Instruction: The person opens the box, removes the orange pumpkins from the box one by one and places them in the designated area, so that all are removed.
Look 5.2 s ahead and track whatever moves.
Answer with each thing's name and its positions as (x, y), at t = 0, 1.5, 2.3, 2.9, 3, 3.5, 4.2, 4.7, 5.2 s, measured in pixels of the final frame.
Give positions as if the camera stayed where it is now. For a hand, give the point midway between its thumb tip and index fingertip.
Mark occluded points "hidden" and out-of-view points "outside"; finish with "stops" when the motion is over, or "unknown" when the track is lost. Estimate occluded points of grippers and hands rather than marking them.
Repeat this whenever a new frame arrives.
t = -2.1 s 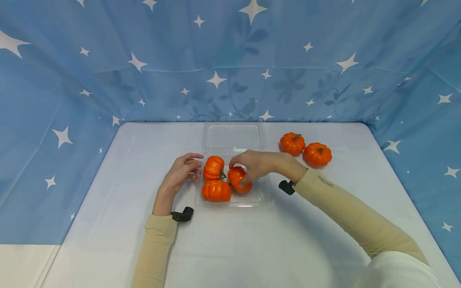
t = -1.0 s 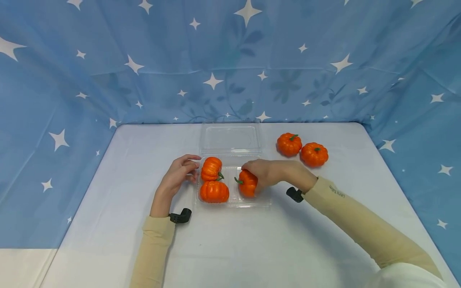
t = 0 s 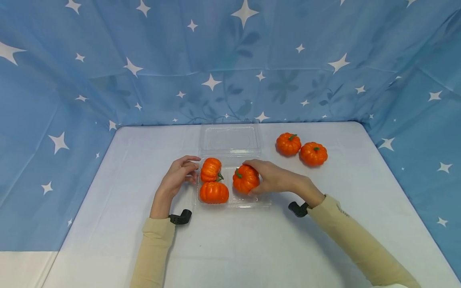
small orange pumpkin: (246, 179) (262, 162) (281, 161) (286, 164) stops
right hand: (249, 180) (268, 164) (289, 162) (293, 165) (293, 165) (292, 166) (291, 164) (293, 162) (295, 162)

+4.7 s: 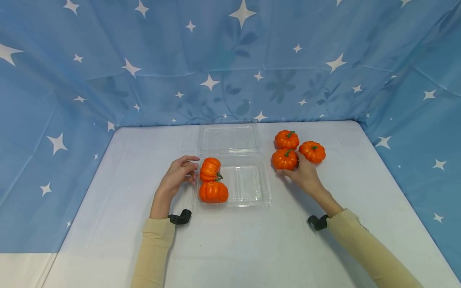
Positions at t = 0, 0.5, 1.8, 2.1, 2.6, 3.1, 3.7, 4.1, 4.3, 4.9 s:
right hand: (292, 161) (294, 161) (265, 153) (254, 155) (234, 164) (225, 178) (223, 191) (224, 194) stops

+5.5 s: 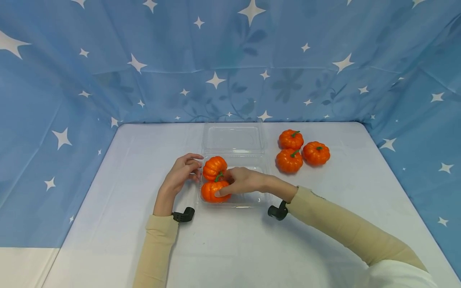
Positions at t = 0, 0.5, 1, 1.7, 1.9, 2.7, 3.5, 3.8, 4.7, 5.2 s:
small orange pumpkin: (215, 191) (221, 191) (226, 190) (236, 180) (240, 179) (259, 179) (293, 178) (302, 179) (314, 178) (313, 175)
right hand: (223, 191) (228, 190) (233, 190) (245, 181) (249, 180) (268, 182) (303, 181) (313, 183) (324, 181) (321, 178)

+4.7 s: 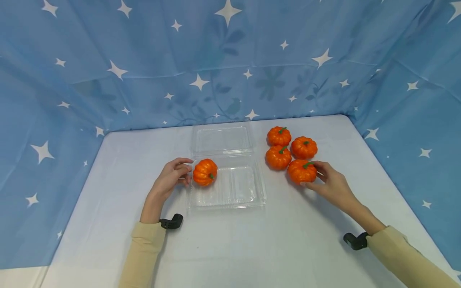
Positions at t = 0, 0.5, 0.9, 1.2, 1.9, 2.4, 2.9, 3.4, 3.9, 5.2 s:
small orange pumpkin: (205, 172) (205, 172) (205, 172) (205, 172) (205, 172) (205, 172) (224, 195) (228, 194) (233, 195) (241, 192)
right hand: (313, 174) (310, 171) (311, 170) (310, 166) (260, 166) (231, 178) (214, 192) (217, 191) (224, 192) (240, 192)

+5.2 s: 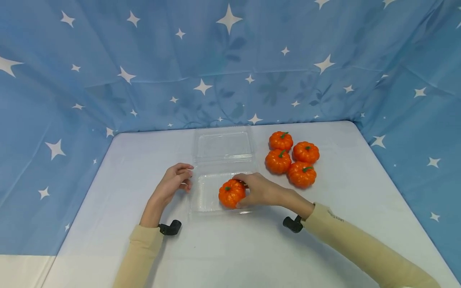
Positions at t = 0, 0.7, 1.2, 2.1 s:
small orange pumpkin: (232, 194) (243, 184) (268, 178) (281, 191)
right hand: (237, 195) (251, 186) (279, 182) (288, 196)

